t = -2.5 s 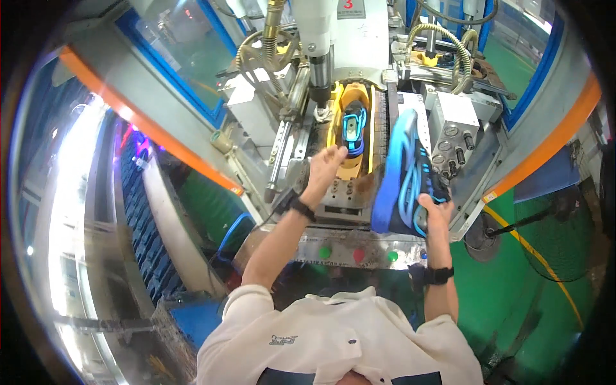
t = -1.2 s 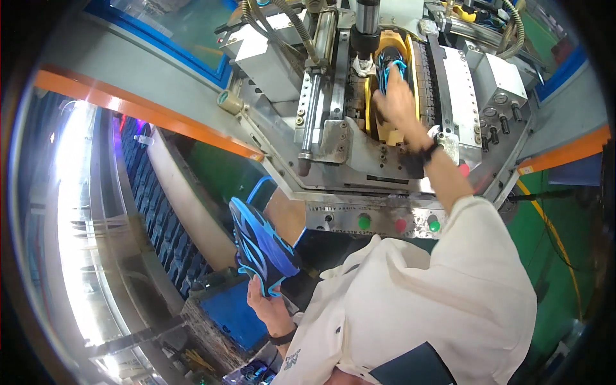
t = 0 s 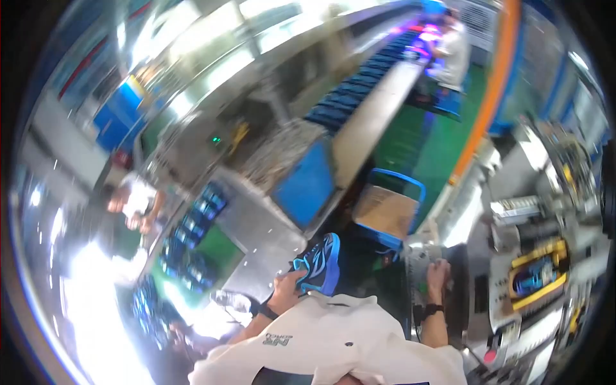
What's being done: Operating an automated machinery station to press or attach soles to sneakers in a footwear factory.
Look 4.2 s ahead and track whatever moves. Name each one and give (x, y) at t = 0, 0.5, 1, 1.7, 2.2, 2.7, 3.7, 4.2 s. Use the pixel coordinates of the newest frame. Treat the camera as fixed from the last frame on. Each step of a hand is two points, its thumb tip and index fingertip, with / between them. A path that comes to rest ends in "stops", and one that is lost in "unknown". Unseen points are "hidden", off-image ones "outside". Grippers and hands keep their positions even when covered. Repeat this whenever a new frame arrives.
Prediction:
black and blue sneaker: (318, 265) (235, 242) (210, 236) (215, 245) (202, 185) hidden hidden hidden
black and blue sneaker: hidden hidden hidden (290, 20) (290, 20) (290, 20) (208, 67) (264, 150)
left hand: (304, 288)/(303, 273) (233, 251)/(235, 253) (213, 246)/(214, 250) (231, 250)/(226, 250) (188, 122)/(191, 120) (256, 47)/(240, 43) (175, 74)/(177, 74) (220, 159)/(223, 158)
right hand: (432, 262)/(436, 258) (345, 130)/(348, 123) (350, 113)/(363, 115) (325, 121)/(336, 127) (309, 129)/(317, 127) (298, 134)/(302, 128) (299, 131)/(306, 119) (287, 147)/(283, 124)

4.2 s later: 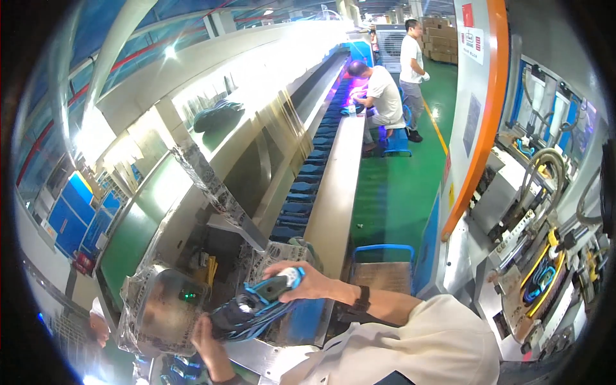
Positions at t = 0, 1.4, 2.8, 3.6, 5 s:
black and blue sneaker: (539, 279) (539, 279) (481, 284) (418, 333) (225, 371)
black and blue sneaker: (254, 306) (478, 325) (534, 279) (532, 276) hidden
left hand: (203, 319)/(204, 313) (474, 335)/(474, 321) (455, 299)/(457, 288) (400, 348)/(398, 344) (231, 379)/(232, 382)
right hand: (283, 302)/(266, 274) (479, 357)/(509, 326) (543, 269)/(552, 268) (442, 328)/(444, 323) (131, 235)/(111, 220)

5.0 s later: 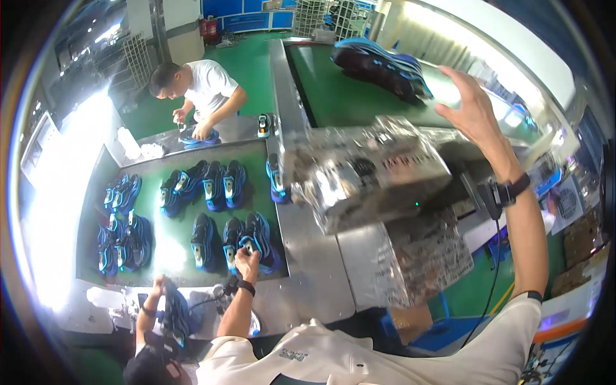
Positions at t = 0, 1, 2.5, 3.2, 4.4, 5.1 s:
black and blue sneaker: (258, 241) (250, 251) stops
black and blue sneaker: hidden hidden outside (470, 378) (412, 375) (307, 307)
black and blue sneaker: (380, 69) (556, 136) hidden outside outside outside
left hand: (255, 254)/(251, 255) (369, 290)/(380, 266) outside (473, 376)/(474, 369) (408, 375)/(409, 367) (296, 316)/(296, 314)
right hand: (441, 106)/(443, 70) (539, 137)/(556, 98) unknown

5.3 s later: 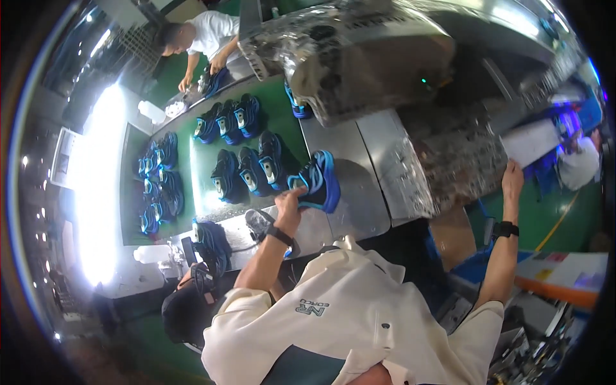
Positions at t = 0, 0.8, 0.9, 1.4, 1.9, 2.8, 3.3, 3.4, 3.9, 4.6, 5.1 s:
black and blue sneaker: (316, 183) (283, 164) (276, 154) (383, 187) (383, 187) (383, 187) (383, 187) (383, 187) (383, 187) (383, 187) hidden
left hand: (301, 189)/(299, 188) (273, 131)/(278, 129) (257, 124)/(258, 122) (390, 102)/(374, 82) (453, 187)/(450, 153) (454, 179)/(445, 148) (453, 176)/(444, 148) (453, 176)/(443, 148) (452, 175)/(442, 147) (453, 173)/(445, 148) (447, 176)/(441, 153)
right hand: (511, 162)/(512, 164) (505, 160)/(502, 169) (502, 151)/(499, 163) (485, 145)/(483, 153) (485, 136)/(482, 140) (481, 131)/(484, 129) (482, 132)/(485, 129) (482, 132)/(485, 129) (483, 133)/(485, 129) (486, 134)/(488, 135) (480, 137)/(484, 139)

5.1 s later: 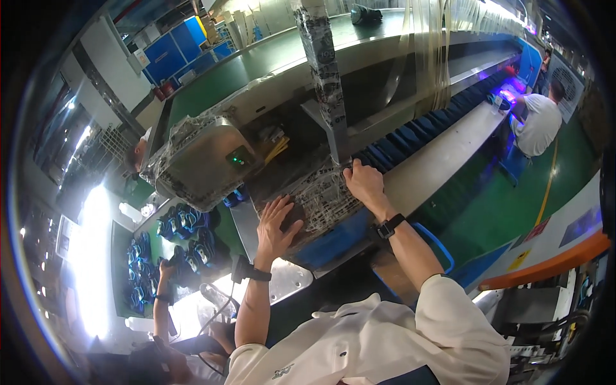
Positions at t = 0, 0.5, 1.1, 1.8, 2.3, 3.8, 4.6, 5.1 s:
black and blue sneaker: (366, 15) (366, 15) (366, 15) (354, 21) (342, 14) (318, 212) (406, 334) outside
left hand: (300, 223)/(291, 205) (277, 212)/(275, 193) (247, 55)/(243, 49) (312, 30)/(282, 15) (238, 42)/(230, 34) (301, 218)/(290, 169) (367, 362)/(394, 334) outside
right hand: (346, 170)/(357, 168) (346, 176)/(355, 168) (348, 180)/(353, 169) (351, 187)/(356, 172) (349, 184)/(354, 171) (306, 208)/(301, 174) (375, 383)/(428, 380) unknown

